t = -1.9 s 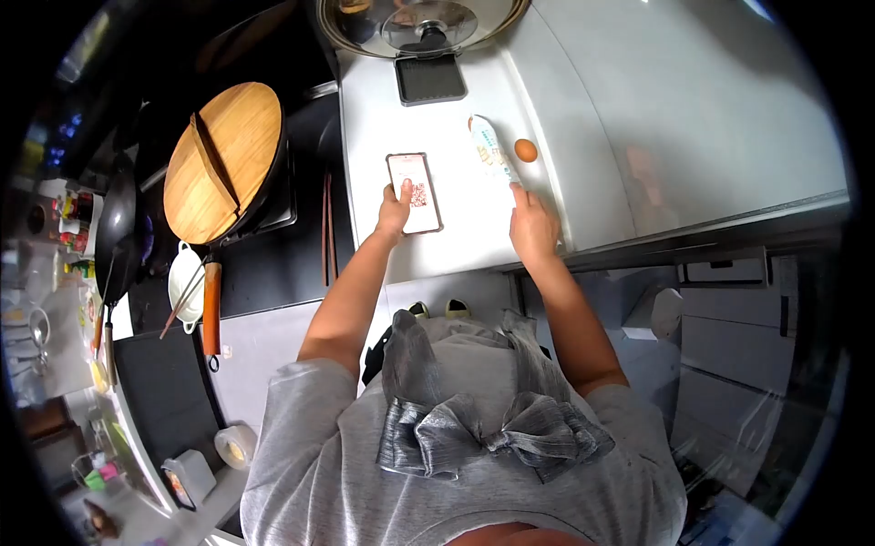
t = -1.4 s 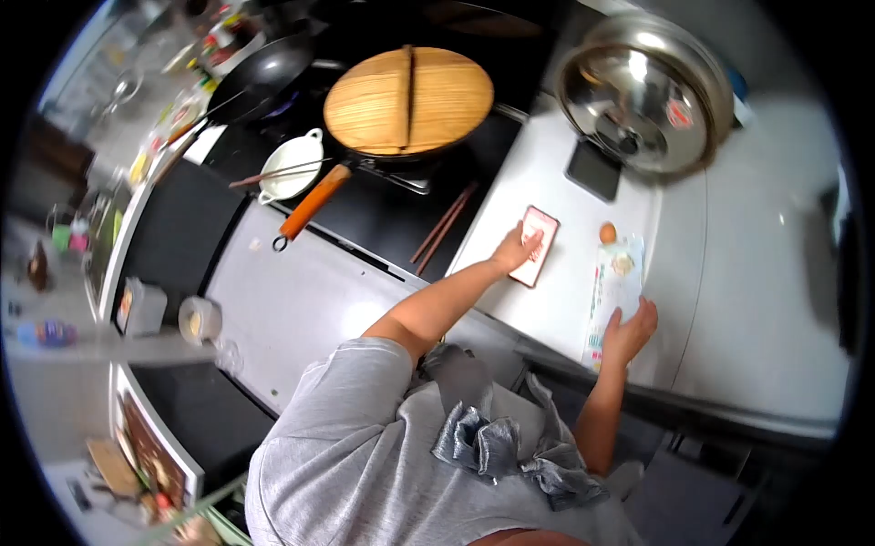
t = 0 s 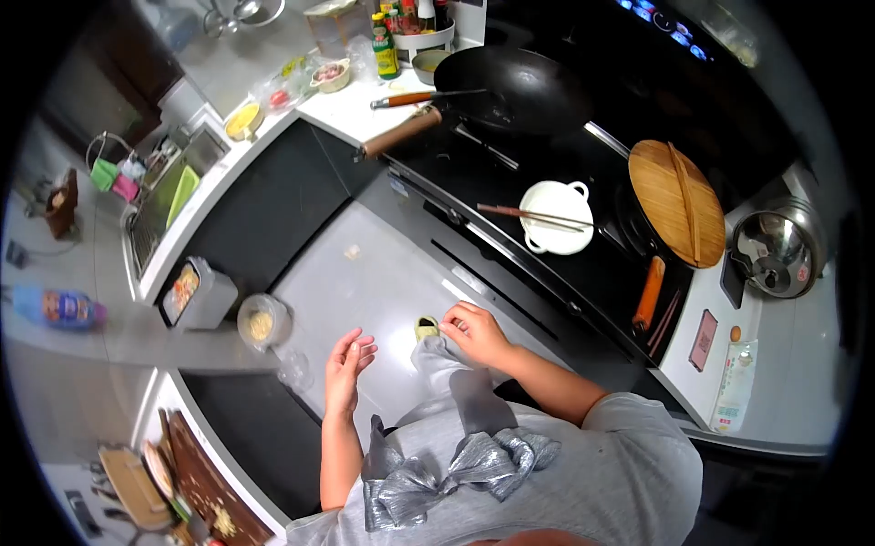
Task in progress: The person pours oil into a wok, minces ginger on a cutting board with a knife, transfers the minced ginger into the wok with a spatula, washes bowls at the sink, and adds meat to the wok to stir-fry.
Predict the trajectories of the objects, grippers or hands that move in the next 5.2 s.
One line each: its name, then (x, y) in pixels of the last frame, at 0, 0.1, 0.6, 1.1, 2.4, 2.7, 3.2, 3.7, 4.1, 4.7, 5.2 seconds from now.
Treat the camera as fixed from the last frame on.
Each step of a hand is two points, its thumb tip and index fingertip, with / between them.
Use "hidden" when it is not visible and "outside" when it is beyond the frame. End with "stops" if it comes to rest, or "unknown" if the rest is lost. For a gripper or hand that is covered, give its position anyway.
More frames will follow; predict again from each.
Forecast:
black wok with wooden handle: (513, 90) (513, 90) (513, 90) (513, 90) (513, 94) (512, 93) (509, 93) (517, 95) (524, 96) (532, 101) (532, 99)
metal spatula with orange handle: (444, 94) (444, 94) (444, 94) (471, 92) (541, 96) (543, 105) (519, 62) (471, 17) (543, 71) (544, 84) (522, 46)
left hand: (354, 342)/(359, 330) (339, 297)/(345, 288) (355, 112)/(351, 108) (416, 90)/(438, 79) (395, 130)/(414, 132) (395, 130)/(413, 132) (394, 130)/(414, 132) (405, 137)/(413, 145) (408, 156)/(417, 155) (416, 174)/(419, 168) (414, 173)/(419, 164)
right hand: (440, 328)/(447, 327) (428, 286)/(431, 281) (405, 121)/(410, 116) (431, 77)/(461, 86) (567, 71)/(578, 78) (565, 88)/(574, 101) (536, 66)/(546, 68) (500, 24)/(483, 3) (557, 85)/(571, 72) (552, 65)/(572, 71) (532, 19)/(547, 22)

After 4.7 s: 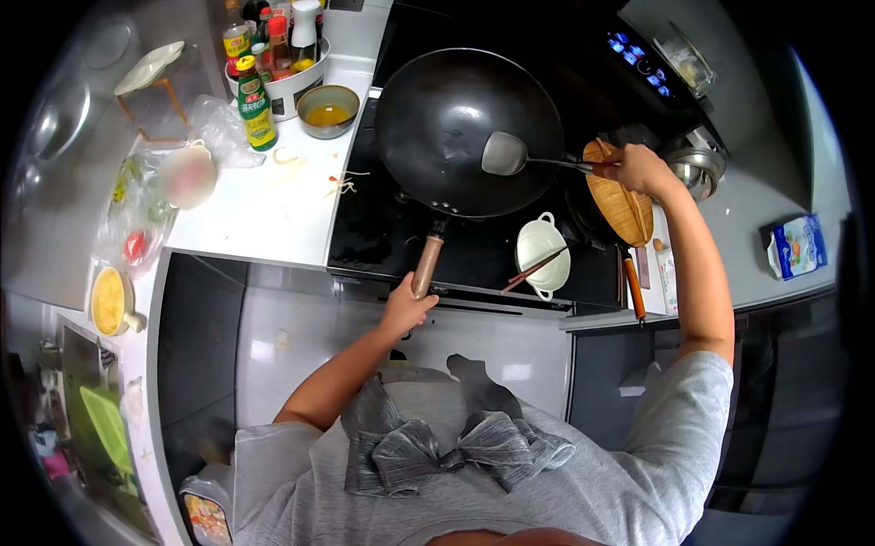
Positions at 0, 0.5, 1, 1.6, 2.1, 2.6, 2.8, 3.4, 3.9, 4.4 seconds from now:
metal spatula with orange handle: (558, 162) (520, 108) (519, 134) (535, 97) (461, 79) (541, 125) (511, 127) (545, 146) (473, 54) (596, 122)
left hand: (437, 297)/(425, 283) (438, 298)/(427, 280) (431, 297)/(421, 283) (431, 299)/(421, 284) (430, 298)/(420, 285) (431, 298)/(420, 285) (432, 298)/(420, 285) (435, 298)/(424, 283) (444, 295)/(433, 281) (456, 283)/(456, 279)
right hand: (600, 169)/(607, 166) (575, 103)/(575, 95) (576, 120)/(572, 119) (604, 81)/(596, 71) (542, 70)/(531, 63) (594, 106)/(591, 100) (568, 110)/(565, 102) (600, 119)/(599, 118) (575, 86)/(566, 55) (637, 226)/(649, 216)

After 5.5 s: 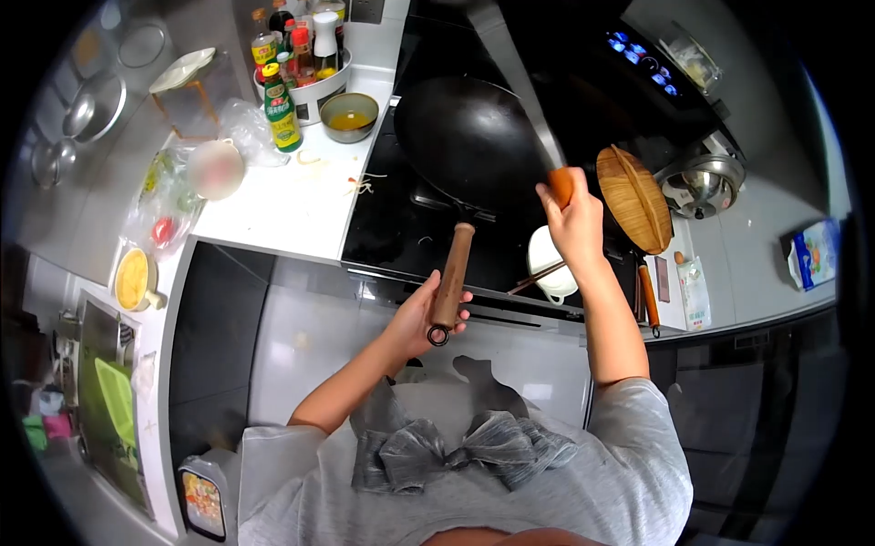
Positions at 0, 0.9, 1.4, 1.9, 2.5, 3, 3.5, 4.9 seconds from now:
metal spatula with orange handle: (525, 96) (637, 229) (678, 410) (667, 367) hidden hidden (642, 443) (618, 374)
gray-green oil bowl: (349, 117) (349, 117) (351, 114) (335, 116) (414, 73) (479, 110) (482, 96) (434, 63)
left hand: (434, 274)/(463, 285) (367, 178)/(362, 182) (350, 130)/(344, 128) (312, 134)/(315, 133) (380, 73)/(395, 51) (456, 93)/(472, 76) (464, 81)/(474, 62) (406, 68)/(411, 74)
right hand: (541, 188)/(558, 176) (581, 331)/(591, 326) (577, 449)/(581, 450) (578, 409)/(582, 409) unknown

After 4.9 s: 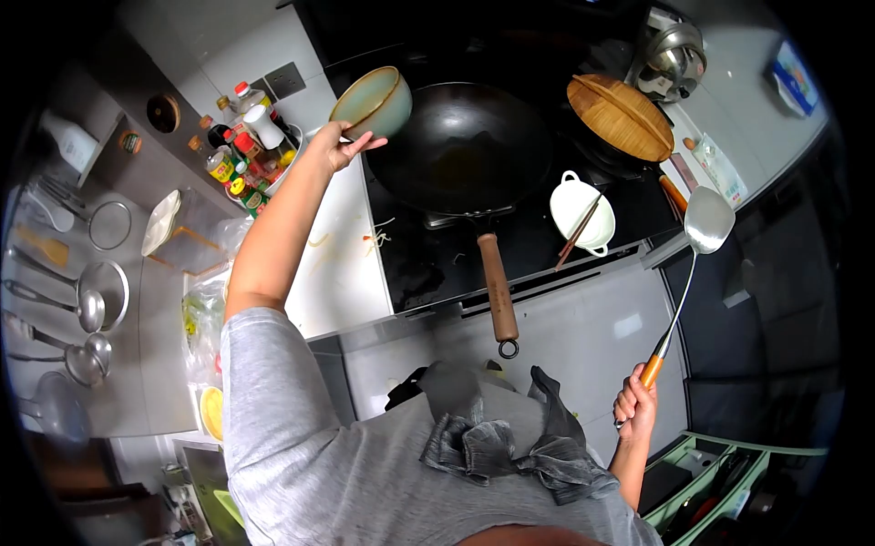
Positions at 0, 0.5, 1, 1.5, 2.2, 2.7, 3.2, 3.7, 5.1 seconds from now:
metal spatula with orange handle: (682, 303) (666, 307) (645, 339) (658, 425) outside outside outside outside outside
gray-green oil bowl: (372, 105) (313, 162) (330, 200) (329, 206) hidden hidden hidden hidden hidden
left hand: (351, 123)/(359, 124) (315, 178)/(318, 175) (340, 217)/(322, 210) (390, 296)/(371, 283) outside outside outside outside outside
right hand: (636, 374)/(639, 373) (620, 384)/(622, 380) (595, 420)/(598, 415) (596, 486)/(601, 483) outside outside outside outside outside

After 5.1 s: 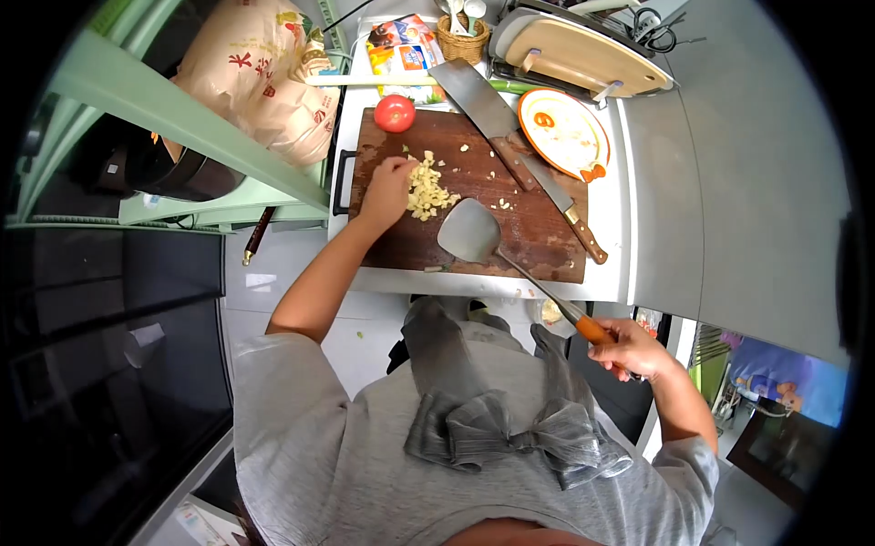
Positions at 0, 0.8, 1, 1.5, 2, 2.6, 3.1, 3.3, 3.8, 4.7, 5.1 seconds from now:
metal spatula with orange handle: (533, 280) (505, 270) (517, 279) (509, 284) (519, 293) (569, 311) (600, 322) (604, 323) (620, 331) outside outside
minced ginger: (428, 191) (440, 207) (454, 215) (454, 216) (464, 214) (497, 216) (532, 228) (533, 228) (542, 223) outside outside
left hand: (406, 179)/(416, 165) (396, 215)/(394, 189) (405, 221)/(404, 190) (441, 215)/(440, 207) (400, 177)/(398, 172) (465, 209)/(463, 205) (504, 251)/(512, 225) (466, 204)/(457, 170) (468, 205)/(487, 161) (587, 499)/(600, 497) (574, 529)/(587, 529)
right hand: (590, 353)/(584, 336) (563, 346)/(553, 319) (573, 353)/(564, 332) (561, 360)/(554, 336) (564, 376)/(554, 353) (595, 386)/(586, 361) (625, 400)/(615, 373) (628, 400)/(618, 373) (626, 413)/(619, 385) outside outside

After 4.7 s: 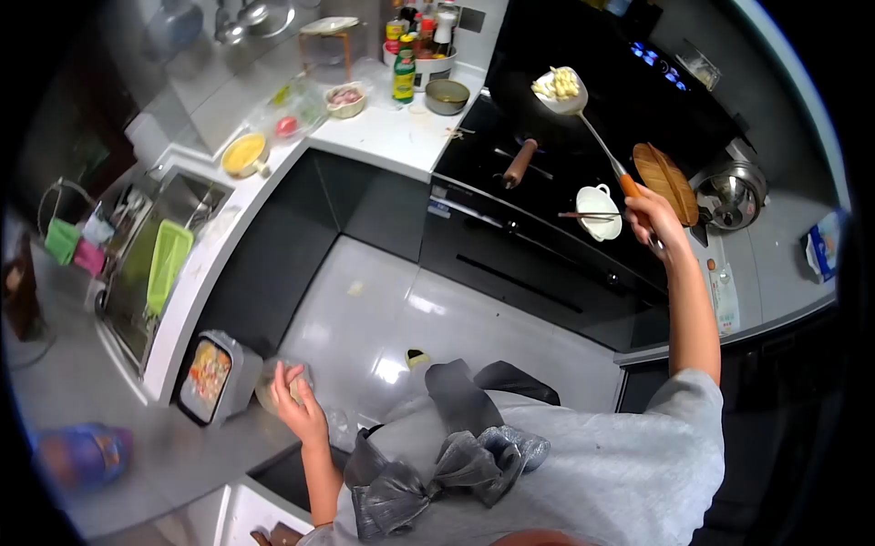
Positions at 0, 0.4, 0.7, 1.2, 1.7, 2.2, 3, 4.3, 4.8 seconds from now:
metal spatula with orange handle: (602, 143) (582, 133) (583, 126) (576, 113) (559, 133) (471, 113) hidden hidden hidden
minced ginger: (556, 86) (543, 133) (543, 133) (543, 133) (543, 133) (543, 133) hidden hidden hidden
left hand: (299, 381)/(279, 364) (326, 306)/(307, 286) (317, 291)/(301, 271) (293, 300)/(279, 282) (286, 292)/(286, 279) (218, 302)/(212, 294) (173, 374)/(162, 369) unknown
right hand: (630, 199)/(621, 192) (601, 173)/(599, 150) (598, 161)/(599, 148) (596, 157)/(596, 142) (571, 166)/(576, 153) (411, 189)/(409, 187) (194, 212)/(192, 212) unknown

